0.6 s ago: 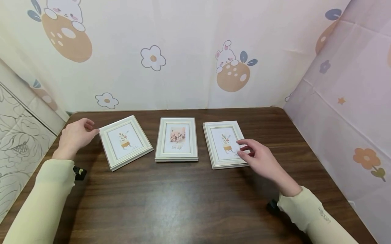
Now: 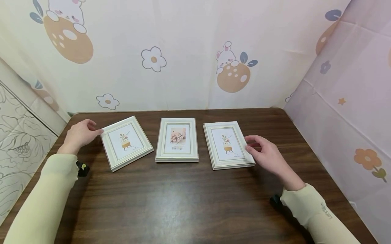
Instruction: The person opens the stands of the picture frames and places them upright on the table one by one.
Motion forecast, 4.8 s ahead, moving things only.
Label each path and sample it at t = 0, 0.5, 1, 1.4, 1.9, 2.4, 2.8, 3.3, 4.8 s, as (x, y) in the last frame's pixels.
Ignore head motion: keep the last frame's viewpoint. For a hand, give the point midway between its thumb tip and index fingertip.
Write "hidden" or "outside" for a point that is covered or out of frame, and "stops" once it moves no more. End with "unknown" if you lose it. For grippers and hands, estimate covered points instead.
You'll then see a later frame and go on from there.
left hand: (103, 127) (104, 129) (106, 130) (106, 130) (104, 126) (103, 125) (102, 122) (104, 120) (105, 113)
right hand: (252, 143) (254, 144) (255, 145) (254, 146) (255, 145) (254, 145) (254, 146) (251, 147) (244, 155)

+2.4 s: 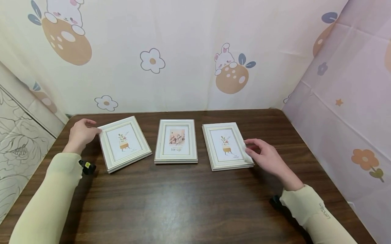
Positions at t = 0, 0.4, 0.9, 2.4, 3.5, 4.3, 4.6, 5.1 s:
white picture frame with plant print: (123, 143) (122, 143) (121, 142) (121, 138) (119, 137) (116, 135) (118, 135) (125, 135)
left hand: (101, 127) (100, 124) (103, 122) (103, 115) (97, 114) (90, 110) (92, 109) (99, 108)
right hand: (253, 146) (253, 147) (250, 148) (243, 156) (243, 156) (248, 150) (250, 146) (244, 150)

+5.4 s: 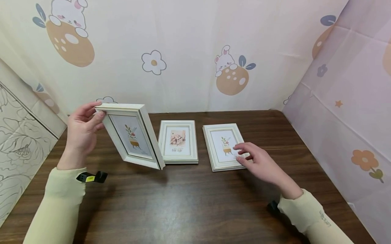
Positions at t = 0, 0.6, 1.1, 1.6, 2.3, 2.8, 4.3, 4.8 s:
white picture frame with plant print: (131, 137) (139, 140) (147, 144) (151, 148) (158, 156) (163, 159) (169, 163) (170, 162)
left hand: (107, 107) (117, 110) (126, 112) (131, 115) (143, 119) (148, 120) (158, 121) (158, 121)
right hand: (241, 155) (235, 161) (231, 165) (226, 171) (218, 168) (209, 160) (182, 161) (181, 163)

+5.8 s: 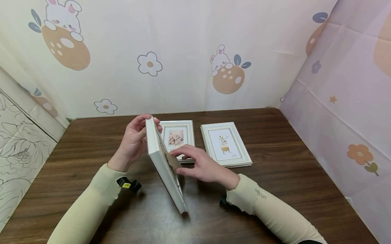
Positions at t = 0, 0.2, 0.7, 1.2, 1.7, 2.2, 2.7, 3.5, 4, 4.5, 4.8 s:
white picture frame with plant print: (166, 164) (166, 164) (166, 165) (165, 165) (164, 167) (163, 168) (164, 168) (162, 166) (157, 164) (152, 158) (151, 153)
right hand: (178, 164) (178, 164) (180, 163) (182, 164) (184, 164) (185, 164) (187, 163) (188, 160) (198, 159) (215, 155) (221, 153)

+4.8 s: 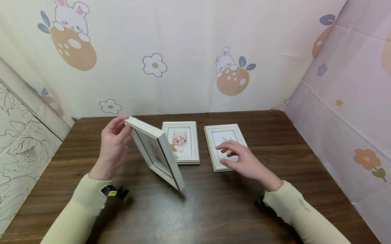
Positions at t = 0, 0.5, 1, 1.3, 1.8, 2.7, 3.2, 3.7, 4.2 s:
white picture frame with plant print: (155, 154) (149, 147) (139, 139) (134, 135) (127, 129) (122, 126) stops
left hand: (135, 120) (125, 119) (114, 115) (107, 112) (99, 108) (98, 105) (98, 105) (95, 106) (91, 108)
right hand: (224, 155) (231, 153) (235, 150) (236, 150) (234, 154) (232, 159) (230, 161) (231, 160) (233, 156)

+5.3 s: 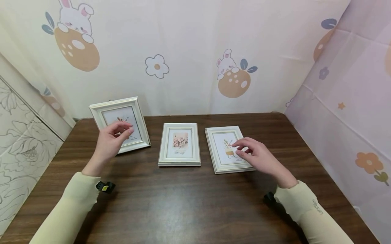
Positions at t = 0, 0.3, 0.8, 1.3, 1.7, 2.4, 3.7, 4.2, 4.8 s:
left hand: (136, 129) (148, 132) (165, 133) (171, 133) (174, 131) (174, 126) stops
right hand: (241, 151) (243, 150) (245, 149) (243, 154) (240, 158) (239, 159) (240, 158) stops

